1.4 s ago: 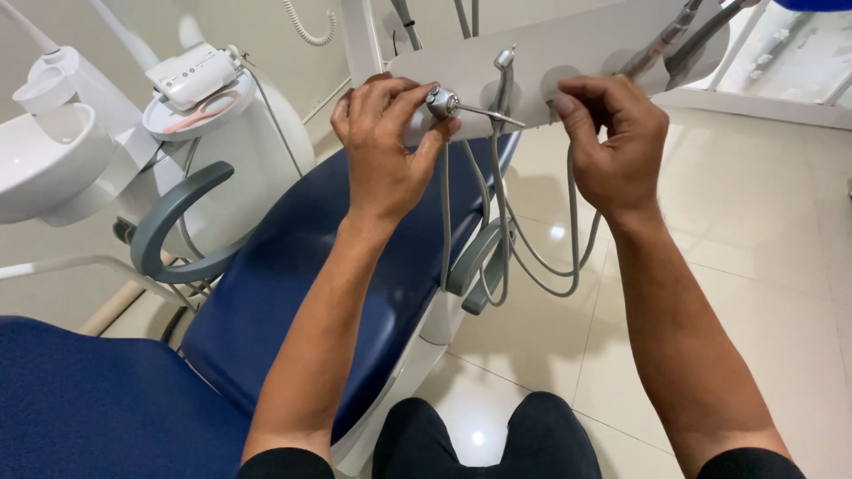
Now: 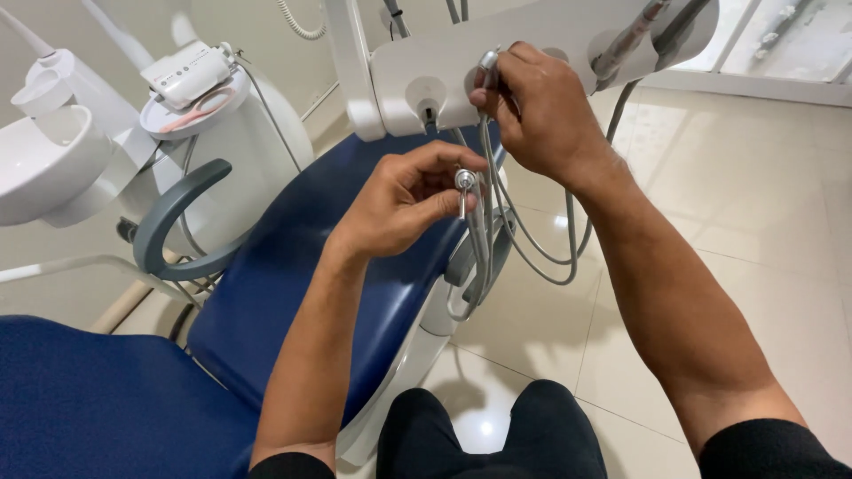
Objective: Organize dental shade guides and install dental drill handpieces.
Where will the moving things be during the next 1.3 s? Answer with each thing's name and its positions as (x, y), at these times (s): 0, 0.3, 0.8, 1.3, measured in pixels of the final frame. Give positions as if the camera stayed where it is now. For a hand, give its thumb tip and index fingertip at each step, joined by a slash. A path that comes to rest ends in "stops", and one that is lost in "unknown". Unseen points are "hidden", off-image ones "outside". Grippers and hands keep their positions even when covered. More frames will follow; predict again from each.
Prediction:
metal air-water dental syringe: (465, 181) (461, 119) (516, 52) (487, 73)
silver dental drill handpiece on gray hose: (489, 75) (541, 22) (599, 10) (547, 66)
left hand: (470, 200)/(486, 171) (471, 139)/(478, 99) (526, 65)/(536, 20) (493, 84)/(503, 48)
right hand: (478, 92)/(488, 90) (535, 22)/(535, 37) (568, 25)/(576, 32) (537, 86)/(542, 81)

